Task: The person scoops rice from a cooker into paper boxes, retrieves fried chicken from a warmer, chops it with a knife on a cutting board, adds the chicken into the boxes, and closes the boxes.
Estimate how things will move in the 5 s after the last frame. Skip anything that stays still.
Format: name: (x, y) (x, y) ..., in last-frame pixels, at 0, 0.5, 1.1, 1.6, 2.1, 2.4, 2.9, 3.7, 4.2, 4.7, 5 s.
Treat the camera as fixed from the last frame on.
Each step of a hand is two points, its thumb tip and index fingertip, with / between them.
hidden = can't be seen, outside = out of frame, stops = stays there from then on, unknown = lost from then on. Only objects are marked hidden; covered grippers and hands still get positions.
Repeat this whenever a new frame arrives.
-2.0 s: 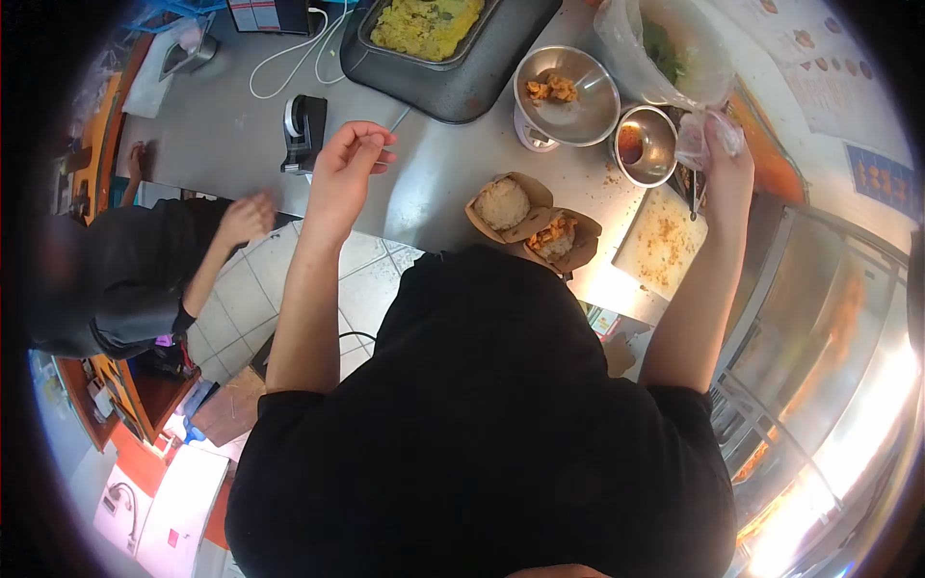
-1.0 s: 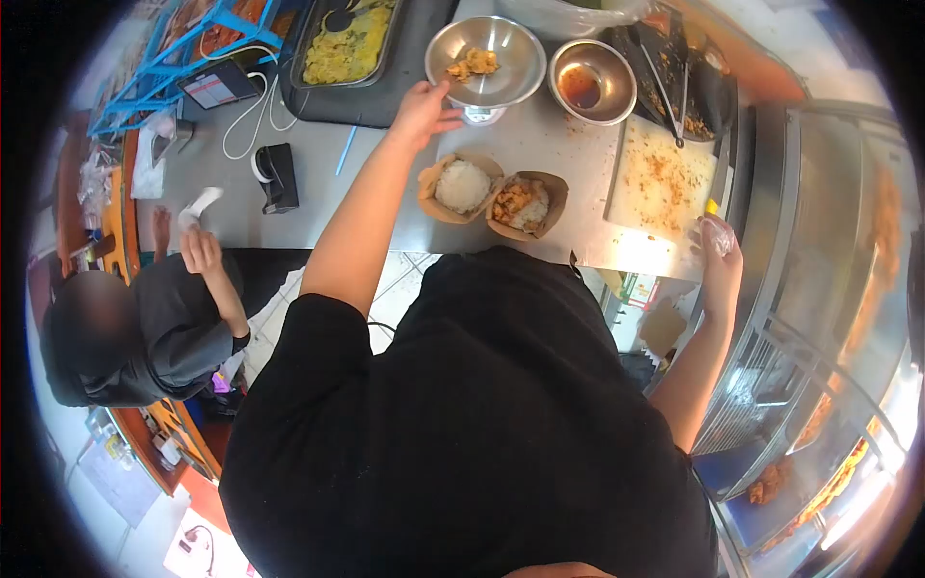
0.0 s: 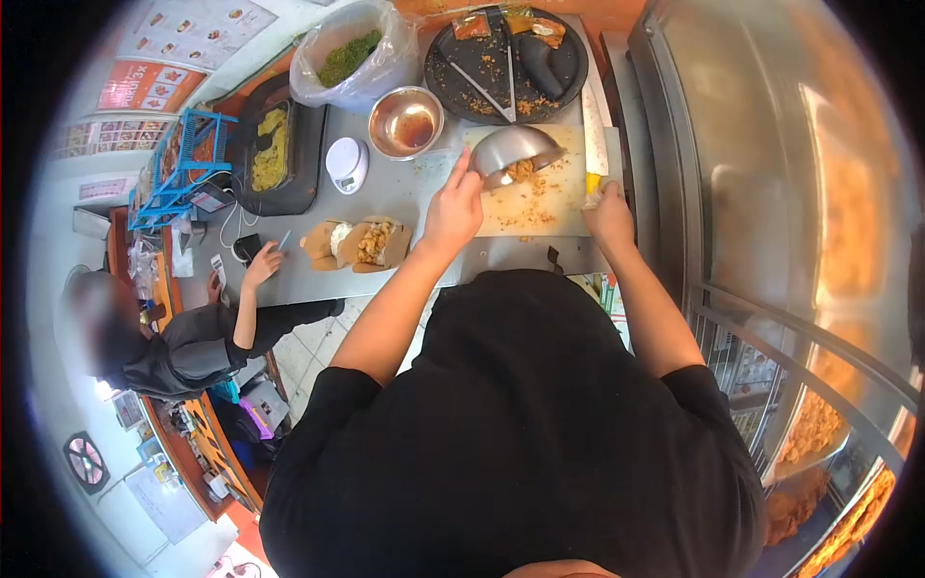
large steel bowl: (513, 155) (484, 138) (309, 155) (322, 151) stops
yellow-handled knife: (594, 142) (602, 152) (604, 183) (522, 166) (528, 168) (526, 163) (524, 167) (522, 182) (517, 196) (511, 204) (523, 198)
left hand: (476, 185)/(472, 187) (438, 175)/(437, 178) (304, 184)/(308, 180) (337, 170)/(316, 169) (494, 188)/(485, 155) (490, 182)/(481, 150) (487, 182)/(478, 153) (488, 193)/(480, 167) (487, 208)/(478, 180) (483, 213)/(471, 183) (491, 203)/(480, 170)
right hand: (584, 204)/(607, 194) (610, 207)/(624, 201) (613, 237)/(621, 234) (571, 189)/(595, 202) (559, 177)/(586, 192) (559, 172)/(589, 194) (555, 184)/(581, 200) (551, 198)/(579, 216) (549, 212)/(576, 229) (542, 219)/(567, 239) (550, 219)/(573, 240)

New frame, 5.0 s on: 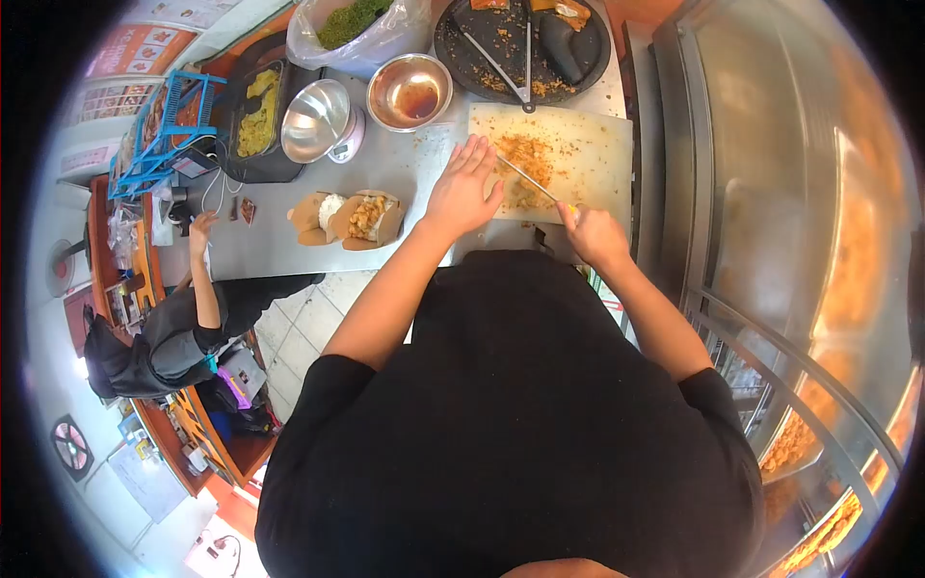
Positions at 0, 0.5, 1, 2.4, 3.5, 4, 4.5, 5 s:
yellow-handled knife: (535, 185) (568, 181) (617, 168) (589, 177) stops
brown paper box of rice: (318, 217) (318, 217) (318, 217) (318, 217) (285, 221) (255, 232) (210, 252) (173, 284)
brown paper box of rice: (369, 218) (369, 218) (369, 218) (369, 218) (369, 218) (369, 218) (369, 218) (304, 235)
fried chicken pieces: (525, 165) (525, 165) (525, 165) (541, 159) (326, 220) (293, 227) (224, 251) (171, 283)
left hand: (498, 185)/(489, 150) (483, 182)/(485, 144) (413, 242)/(413, 217) (271, 261)/(275, 250) (306, 221)/(303, 220) (303, 223)/(301, 222) (261, 250)/(261, 250) (407, 393)/(410, 397)
right hand: (559, 208)/(578, 230) (591, 208)/(605, 227) (615, 229)/(630, 219) (538, 128)/(537, 132) (497, 204)/(512, 201) (317, 206)/(311, 190) (493, 171)/(509, 165) (320, 204)/(330, 201)

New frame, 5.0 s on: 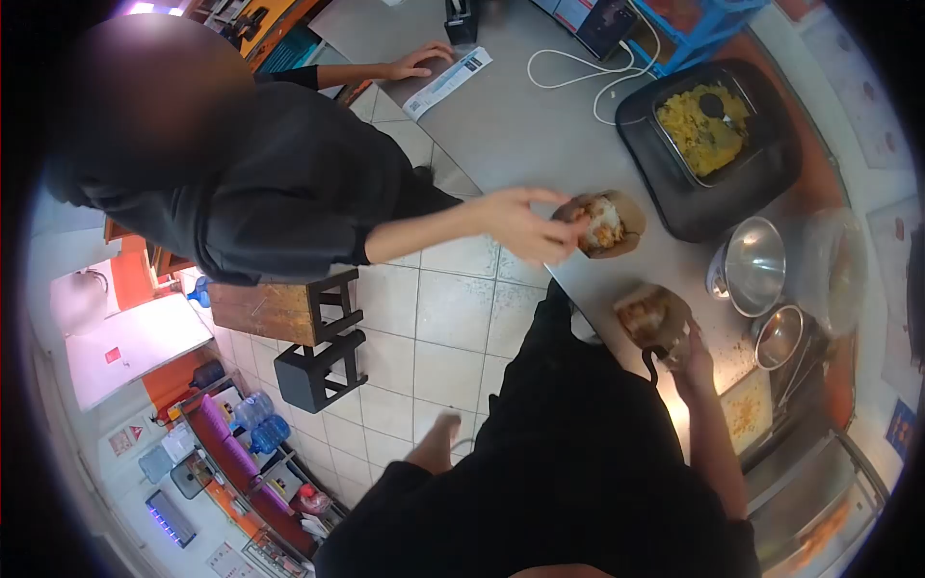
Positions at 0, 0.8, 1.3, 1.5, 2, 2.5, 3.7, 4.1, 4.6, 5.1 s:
brown paper box of rice: (652, 319) (621, 275) (621, 275) (621, 275) (621, 275) (621, 275) (621, 275) (621, 275) (621, 275) (626, 282)
left hand: (462, 410)/(461, 416) (566, 361)/(567, 351) (654, 378)/(654, 364) (668, 392)/(667, 381) (686, 407)/(682, 400) (680, 397)/(672, 389) (625, 360)/(625, 353) (580, 386)/(587, 374) (502, 360)/(494, 353) (618, 328)/(604, 282)
right hand: (694, 331)/(685, 318) (687, 368)/(697, 345) (692, 393)/(698, 339) (702, 400)/(698, 344) (723, 417)/(711, 361) (757, 420)/(779, 373) (750, 513)/(740, 447) (687, 463)/(682, 441) (673, 396)/(682, 384) (643, 320)/(653, 286)

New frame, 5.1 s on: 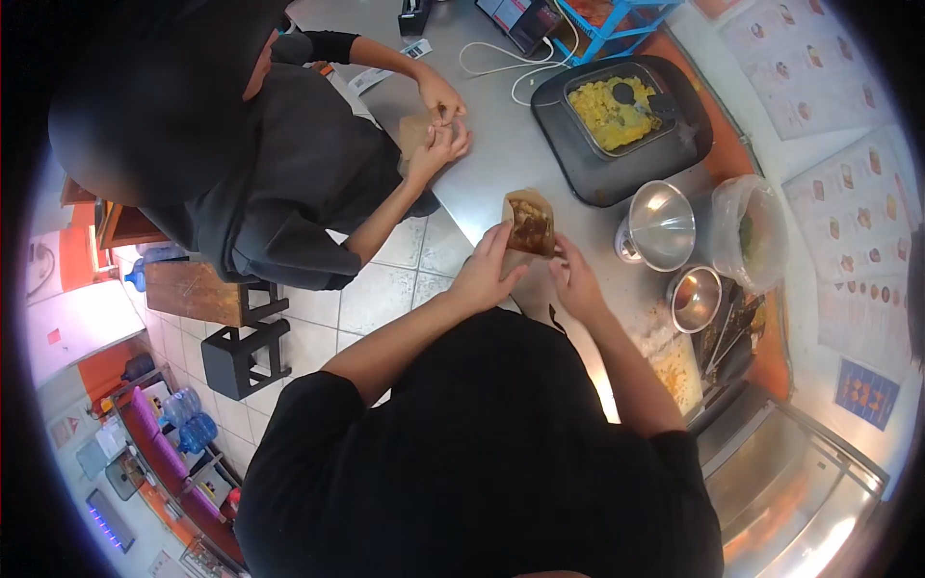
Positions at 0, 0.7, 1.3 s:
left hand: (523, 268)/(509, 226) (529, 244)/(526, 236) (524, 239)/(516, 236)
right hand: (549, 265)/(558, 234) (539, 252)/(541, 244) (535, 245)/(541, 241)

